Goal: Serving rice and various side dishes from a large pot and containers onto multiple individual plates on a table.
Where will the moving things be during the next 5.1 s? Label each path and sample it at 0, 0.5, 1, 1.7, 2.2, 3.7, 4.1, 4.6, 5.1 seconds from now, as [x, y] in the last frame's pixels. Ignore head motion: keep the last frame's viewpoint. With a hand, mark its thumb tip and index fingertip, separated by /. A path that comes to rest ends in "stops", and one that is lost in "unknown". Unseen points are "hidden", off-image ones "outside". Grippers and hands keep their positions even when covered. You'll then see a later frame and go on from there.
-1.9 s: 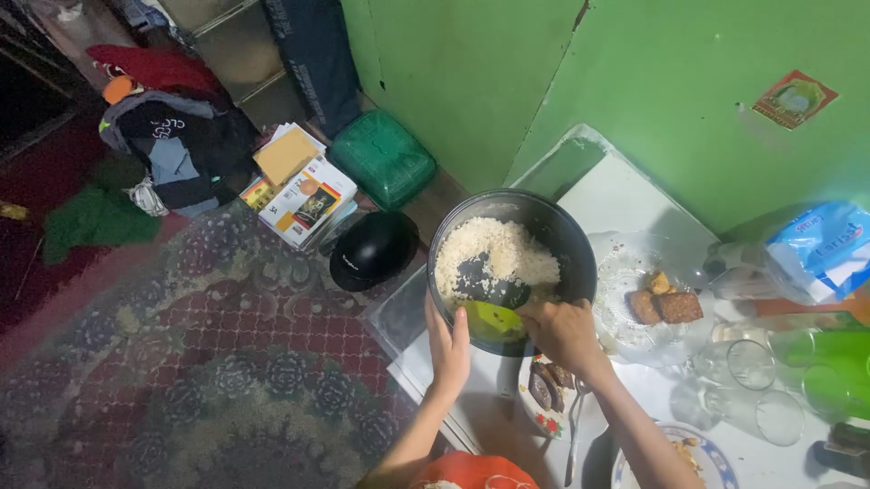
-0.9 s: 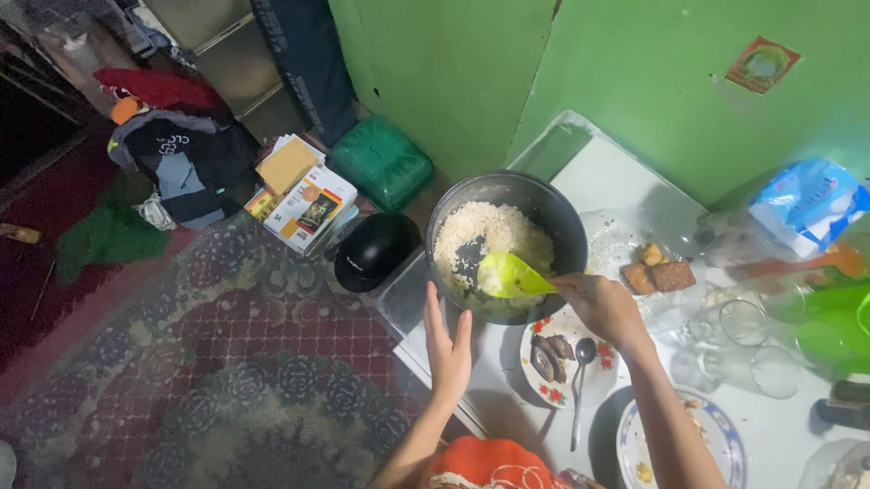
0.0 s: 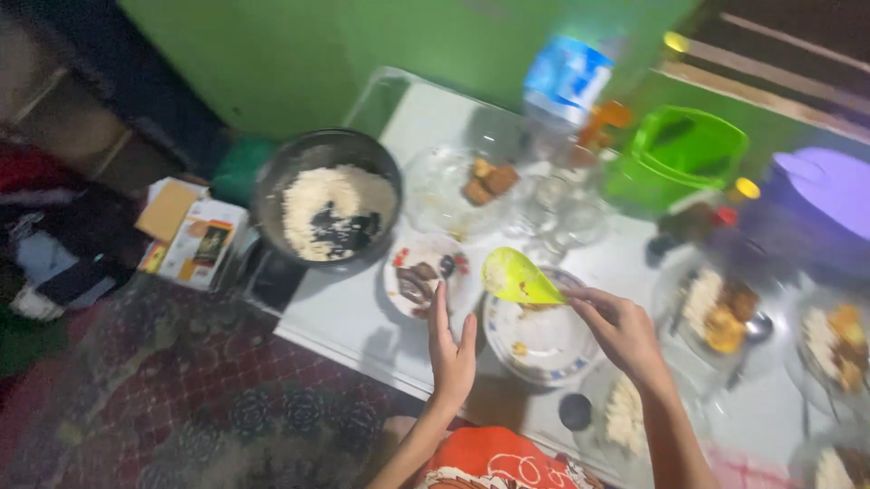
lime green rice paddle: [527, 281] [673, 391] [691, 442] [676, 435] [669, 439] [417, 257] [374, 206] [375, 192] [378, 196]
left hand: [468, 317]/[442, 285] [606, 390]/[588, 347] [644, 441]/[632, 394] [642, 446]/[637, 401] [637, 442]/[632, 401] [366, 303]/[352, 277] [311, 282]/[282, 263] [294, 246]/[260, 233] [300, 249]/[267, 235]
right hand: [576, 302]/[563, 297] [724, 428]/[709, 413] outside/[722, 470] outside/[699, 466] outside/[694, 474] [456, 288]/[451, 269] [410, 225]/[399, 212] [400, 211]/[394, 202] [409, 210]/[402, 208]

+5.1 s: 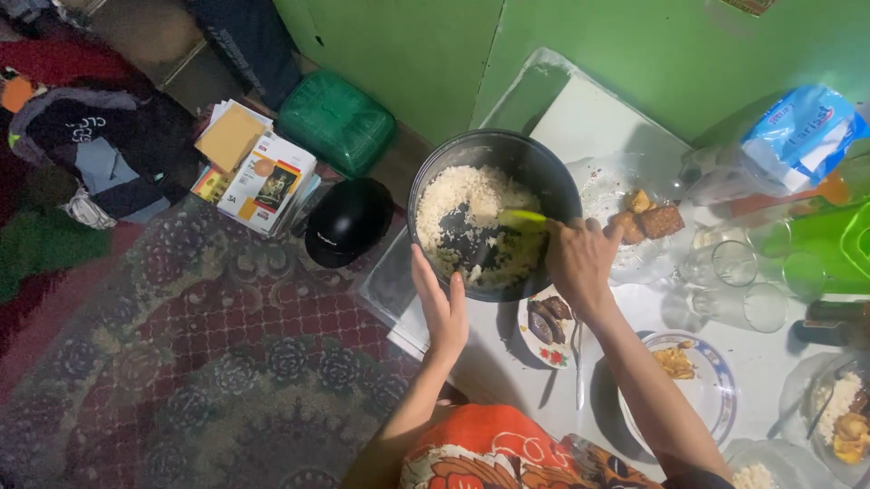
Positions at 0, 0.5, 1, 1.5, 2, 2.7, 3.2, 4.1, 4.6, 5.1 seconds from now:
lime green rice paddle: [530, 217] [516, 239] [506, 253] [485, 268] [504, 257] [640, 337] [780, 465] outside outside outside
left hand: [456, 273]/[416, 245] [453, 275]/[413, 246] [453, 273]/[413, 245] [455, 275]/[416, 245] [476, 300]/[438, 266] [600, 371]/[581, 329] [740, 482]/[725, 432] outside/[747, 478] stops
right hand: [568, 245]/[554, 237] [550, 261]/[542, 258] [547, 269]/[532, 260] [514, 267]/[506, 263] [539, 266]/[532, 261] [693, 376]/[676, 359] outside outside outside outside

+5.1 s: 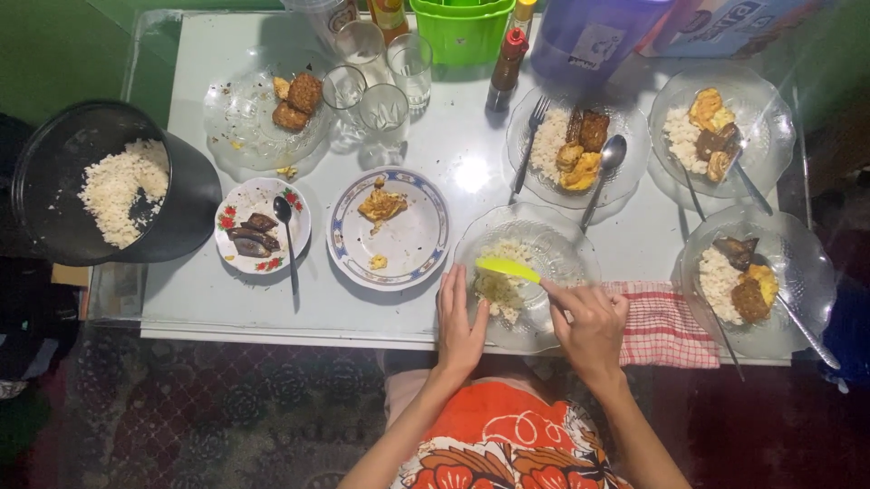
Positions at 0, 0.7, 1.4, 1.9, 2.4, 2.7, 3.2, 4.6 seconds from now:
lime green rice paddle: [515, 270] [473, 250] [170, 219] [93, 199] [145, 209] [148, 219] [120, 223] [404, 233]
left hand: [486, 302]/[463, 266] [430, 295]/[404, 261] [168, 300]/[132, 292] [91, 262]/[58, 260] [100, 253]/[68, 253] [105, 254]/[73, 255] [97, 254]/[66, 255] [380, 276]/[339, 243]
right hand: [553, 302]/[544, 289] [516, 280]/[505, 262] [211, 226]/[204, 210] [117, 188]/[121, 189] [183, 199]/[184, 203] [186, 214]/[188, 217] [142, 212]/[152, 211] [446, 246]/[440, 242]

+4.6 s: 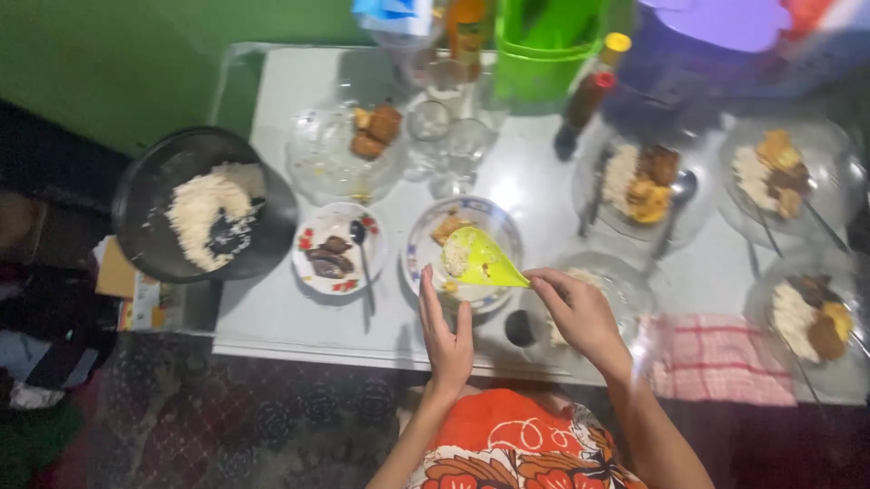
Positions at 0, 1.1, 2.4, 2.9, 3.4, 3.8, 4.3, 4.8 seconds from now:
lime green rice paddle: [489, 262] [598, 312] [599, 318] [521, 300] [360, 280] [254, 225] [262, 173] [265, 190]
left hand: [463, 303]/[424, 269] [567, 340]/[534, 302] [560, 343]/[524, 306] [489, 335]/[454, 309] [327, 337]/[292, 326] [238, 314]/[199, 306] [218, 270]/[163, 272] [224, 271]/[175, 273]
right hand: [536, 276]/[523, 271] [637, 340]/[627, 327] [641, 347]/[633, 334] [569, 326]/[556, 302] [405, 289]/[400, 282] [307, 236]/[283, 224] [298, 183]/[284, 178] [296, 196]/[291, 189]

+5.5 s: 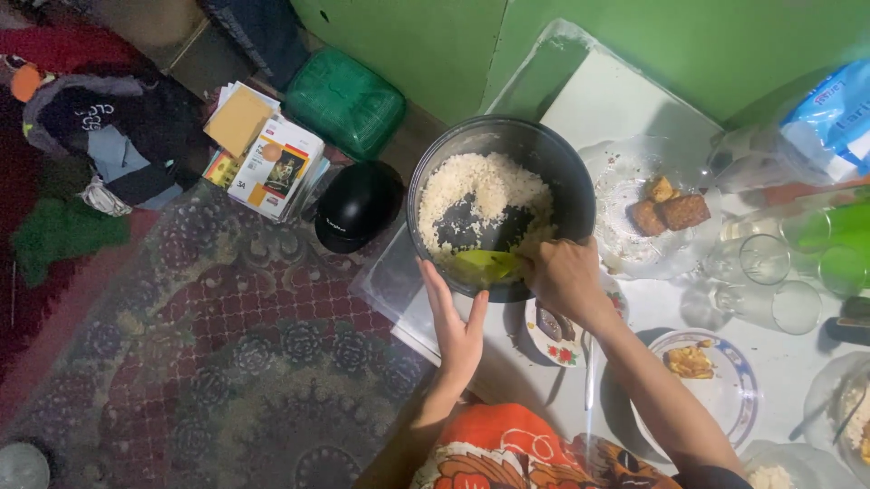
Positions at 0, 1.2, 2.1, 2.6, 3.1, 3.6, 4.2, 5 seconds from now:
lime green rice paddle: [492, 266] [553, 265] outside outside outside outside outside [709, 424]
left hand: [483, 291]/[427, 261] [534, 344]/[488, 303] outside/[755, 463] outside outside outside outside [701, 481]/[689, 438]
right hand: [526, 267]/[532, 275] [611, 292]/[589, 282] outside outside outside outside outside outside/[727, 471]

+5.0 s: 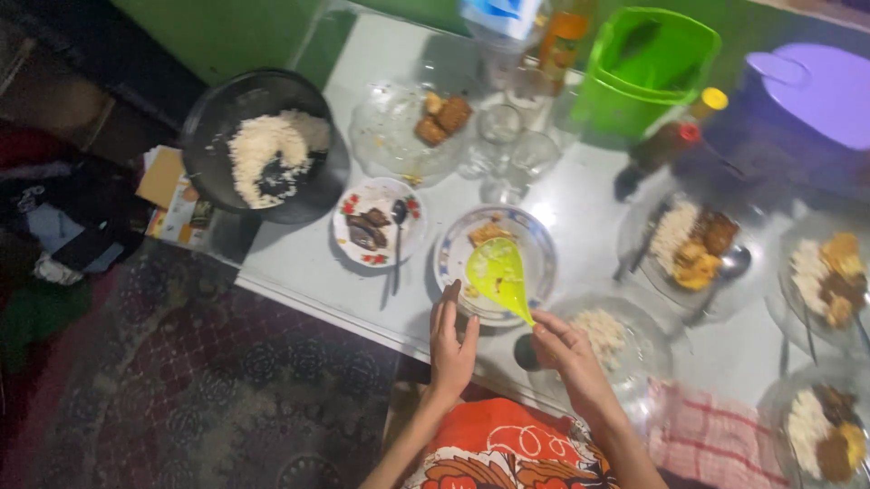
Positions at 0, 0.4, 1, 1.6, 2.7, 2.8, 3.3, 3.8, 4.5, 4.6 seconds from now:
lime green rice paddle: [503, 278] [365, 207] [301, 185] [306, 177] stops
slim metal spoon: [398, 238] [398, 238] [398, 238] [398, 238] [414, 226] [412, 218] [499, 224] [546, 255] [512, 271] [507, 274]
piece of fried egg: [488, 234] [488, 234] [488, 234] [488, 234] [488, 234] [488, 234] [488, 234] [488, 234] [467, 259] [468, 261]
left hand: [471, 316]/[458, 283] [331, 263]/[312, 240] [254, 219]/[235, 197] [295, 237]/[277, 212] [400, 285]/[393, 262] [403, 281]/[395, 258] [421, 261]/[421, 238] [454, 268]/[456, 243] [455, 279]/[457, 252] [455, 280]/[458, 252]
right hand: [534, 328]/[522, 313] [396, 244]/[388, 226] [318, 189]/[315, 190] [377, 218]/[375, 201] [433, 259]/[433, 241] [433, 240]/[432, 221] [548, 252]/[539, 238] [594, 287]/[584, 272] [560, 284]/[544, 277] [554, 287]/[537, 280]

